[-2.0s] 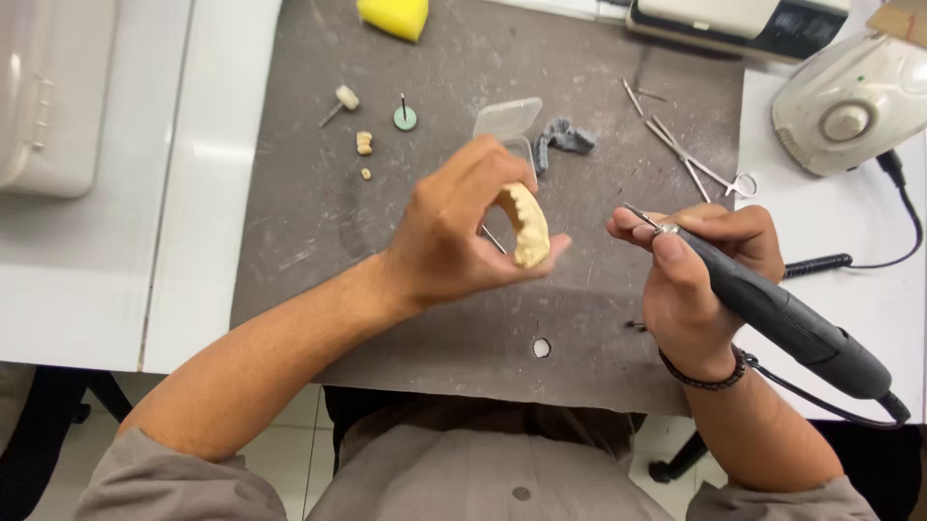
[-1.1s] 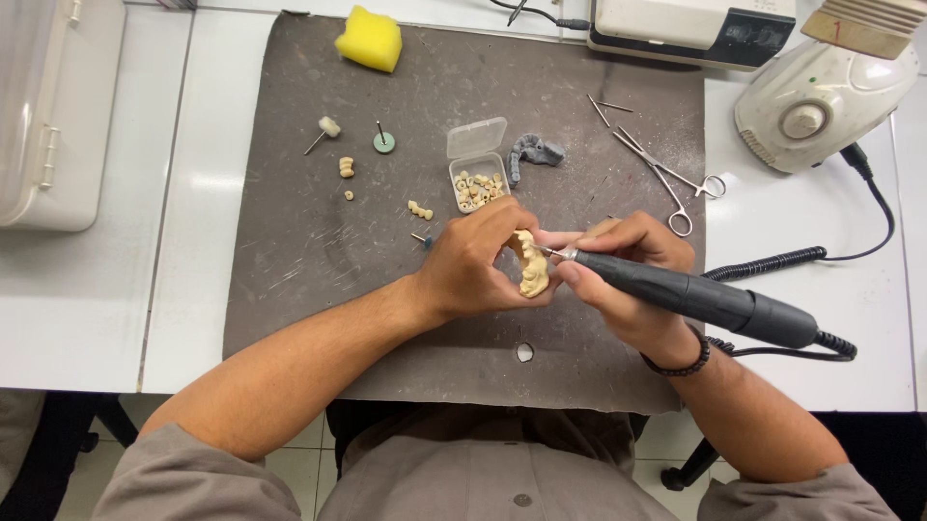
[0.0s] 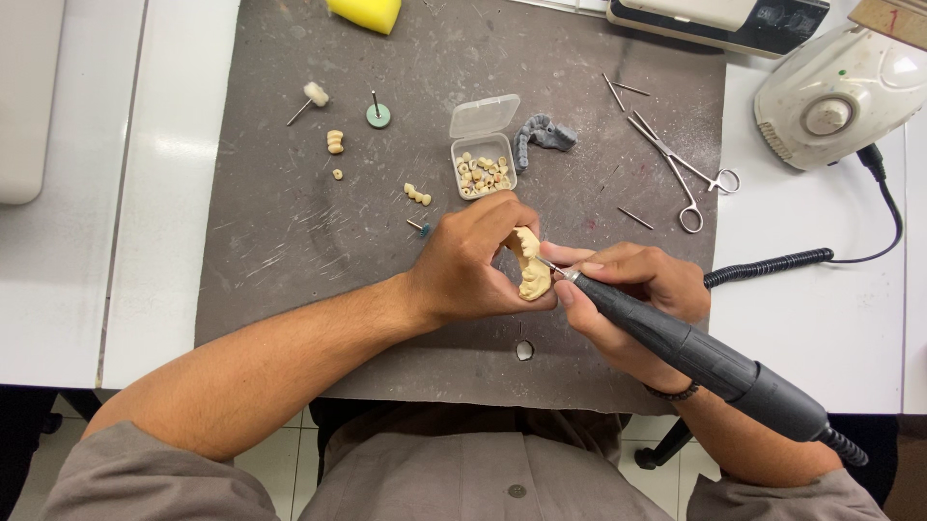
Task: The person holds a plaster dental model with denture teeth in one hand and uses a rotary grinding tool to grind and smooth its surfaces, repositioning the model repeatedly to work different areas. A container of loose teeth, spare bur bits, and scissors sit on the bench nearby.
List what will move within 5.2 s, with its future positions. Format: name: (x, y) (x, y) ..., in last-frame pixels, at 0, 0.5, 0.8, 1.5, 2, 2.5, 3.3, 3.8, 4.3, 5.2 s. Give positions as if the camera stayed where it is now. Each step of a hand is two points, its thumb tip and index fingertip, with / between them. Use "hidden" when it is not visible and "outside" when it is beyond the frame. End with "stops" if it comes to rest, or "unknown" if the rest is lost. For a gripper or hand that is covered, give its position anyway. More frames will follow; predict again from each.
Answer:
cream plaster dental model: (532, 265) (531, 263) (528, 268) (539, 264) (541, 262) (546, 275) (557, 286) (576, 370) (579, 345) (582, 355)
dark gray rotary grinding handpiece: (695, 356) (694, 355) (690, 359) (703, 354) (704, 354) (710, 368) (720, 380) (743, 457) (747, 441) (747, 454)
left hand: (562, 283)/(531, 236) (563, 280)/(531, 234) (559, 283)/(528, 238) (571, 281)/(538, 234) (573, 278)/(542, 232) (579, 290)/(547, 245) (587, 301)/(558, 254) (601, 382)/(576, 328) (604, 354)/(576, 302) (604, 364)/(579, 314)
right hand: (563, 284)/(592, 274) (560, 283)/(587, 278) (559, 286)/(590, 278) (569, 284)/(598, 273) (573, 283)/(602, 272) (577, 293)/(606, 283) (591, 307)/(618, 294) (621, 399)/(662, 376) (612, 371)/(649, 349) (615, 379)/(648, 358)

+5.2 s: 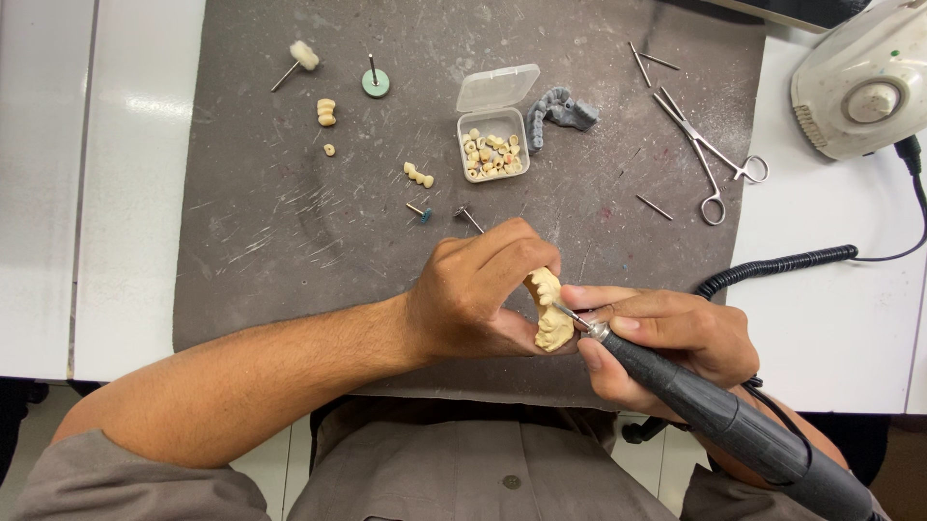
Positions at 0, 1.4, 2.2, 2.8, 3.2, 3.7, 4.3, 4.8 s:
cream plaster dental model: (550, 310) (548, 366) (545, 370) (544, 376) stops
dark gray rotary grinding handpiece: (727, 420) (715, 465) (708, 482) (712, 491) (712, 489) (711, 489) (711, 488) (710, 496)
left hand: (575, 321)/(549, 262) (578, 380)/(546, 319) (567, 383)/(540, 325) (572, 394)/(540, 332) (571, 390)/(539, 331) (568, 387)/(536, 328) (566, 385)/(538, 327) (563, 393)/(535, 331)
right hand: (586, 338)/(624, 313) (590, 401)/(630, 370) (582, 403)/(620, 380) (582, 412)/(620, 389) stops

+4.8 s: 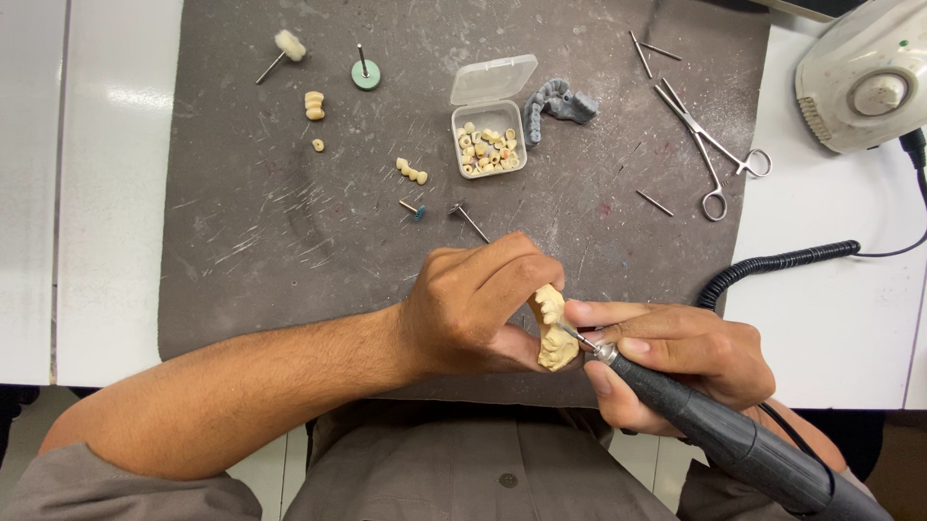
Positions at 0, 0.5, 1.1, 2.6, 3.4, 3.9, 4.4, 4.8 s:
cream plaster dental model: (553, 329) (549, 328) (547, 330) (540, 329) (539, 329) (536, 328) (528, 337) (511, 354)
dark gray rotary grinding handpiece: (731, 437) (726, 437) (724, 438) (718, 442) (717, 442) (712, 439) (734, 436) (723, 413)
left hand: (579, 344)/(551, 279) (579, 345)/(547, 279) (571, 341)/(543, 283) (572, 347)/(538, 282) (568, 343)/(536, 281) (564, 337)/(531, 281) (561, 335)/(526, 289) (549, 350)/(514, 300)
right hand: (591, 363)/(634, 335) (586, 364)/(629, 336) (586, 360)/(630, 334) (579, 364)/(618, 336) (578, 363)/(619, 336) (576, 358)/(619, 334) (607, 365)/(646, 332) (605, 346)/(651, 314)

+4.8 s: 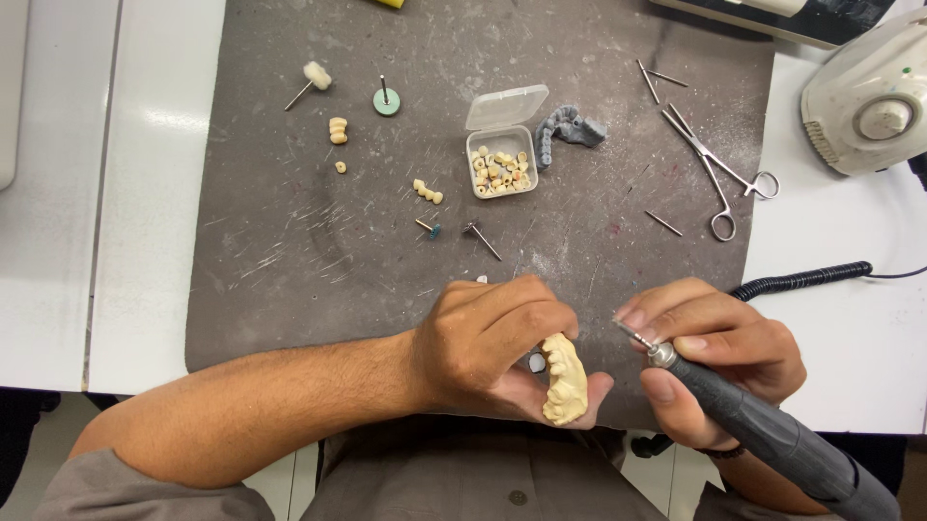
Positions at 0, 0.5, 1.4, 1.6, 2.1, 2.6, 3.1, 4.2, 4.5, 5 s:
cream plaster dental model: (565, 379) (561, 332) (538, 377) (527, 388) (527, 385) (519, 391) (516, 392) (502, 410) (494, 430) (525, 343)
dark gray rotary grinding handpiece: (775, 440) (759, 442) (749, 470) (728, 491) (703, 497) (715, 486) (708, 485) (746, 466) (763, 442) (734, 452)
left hand: (600, 375)/(568, 329) (579, 346)/(560, 278) (564, 392)/(570, 330) (535, 417)/(584, 340) (536, 421)/(600, 330) (530, 416)/(626, 312) (533, 414)/(622, 316) (515, 459)/(600, 345) (496, 487)/(586, 367) (555, 363)/(547, 296)
right hand: (651, 372)/(697, 341) (607, 368)/(647, 340) (608, 421)/(649, 388) (604, 440)/(658, 410) (583, 436)/(634, 419) (588, 422)/(628, 395) (586, 422)/(626, 395) (684, 397)/(723, 359) (688, 367)/(726, 341) (619, 387)/(658, 354)

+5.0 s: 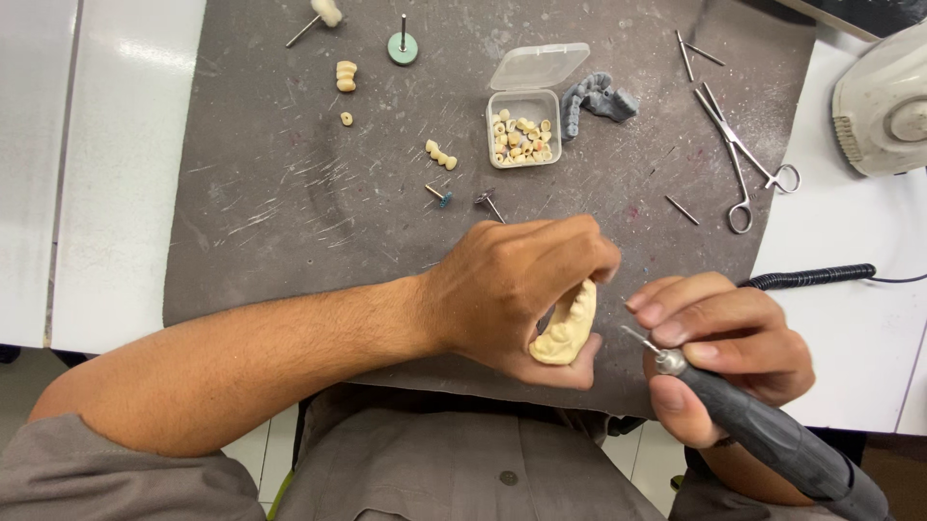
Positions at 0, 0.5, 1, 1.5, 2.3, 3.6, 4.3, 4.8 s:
cream plaster dental model: (569, 326) (594, 318) (592, 324) (591, 327) (590, 331) (583, 339) stops
dark gray rotary grinding handpiece: (782, 446) (783, 426) (790, 437) (790, 438) (789, 444) (780, 452) stops
left hand: (595, 347)/(600, 279) (613, 355)/(607, 264) (615, 353)/(598, 277) (615, 354)/(596, 281) (613, 354)/(595, 285) (606, 361)/(586, 293) stops
right hand: (660, 375)/(706, 345) (651, 359)/(688, 328) (641, 355)/(682, 332) (637, 359)/(675, 333) (631, 363)/(676, 337) (627, 366)/(668, 345) stops

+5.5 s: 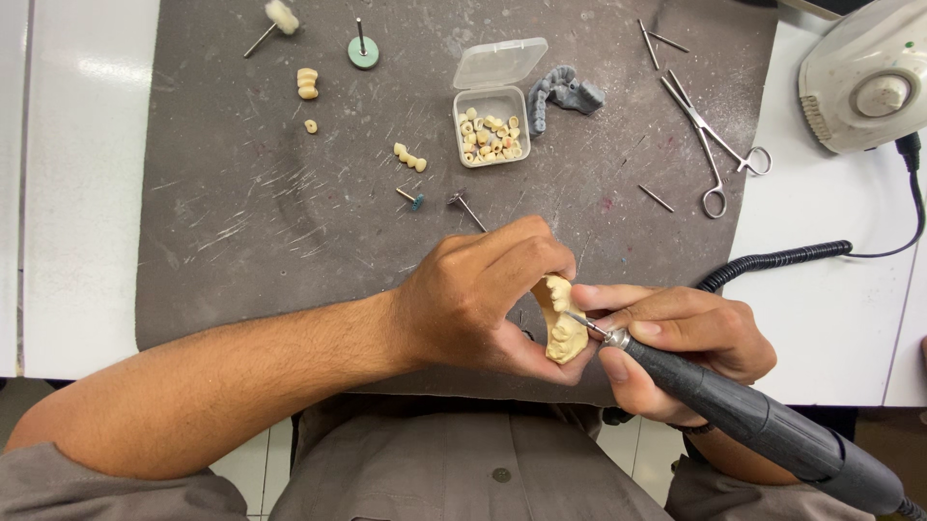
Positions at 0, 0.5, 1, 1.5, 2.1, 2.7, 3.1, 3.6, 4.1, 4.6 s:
cream plaster dental model: (562, 320) (562, 318) (561, 327) (560, 328) (560, 366) (556, 349) stops
dark gray rotary grinding handpiece: (756, 417) (754, 415) (755, 425) (755, 427) (771, 426) (743, 431) stops
left hand: (588, 341)/(560, 275) (590, 343)/(560, 273) (585, 344)/(560, 281) (585, 349)/(559, 280) (586, 383)/(559, 312) (588, 367)/(558, 292) (588, 367)/(559, 294) stops
right hand: (608, 348)/(649, 322) (608, 347)/(646, 320) (609, 354)/(647, 327) (606, 353)/(644, 328) (673, 342)/(711, 317) (609, 379)/(652, 344) (601, 376)/(645, 339) stops

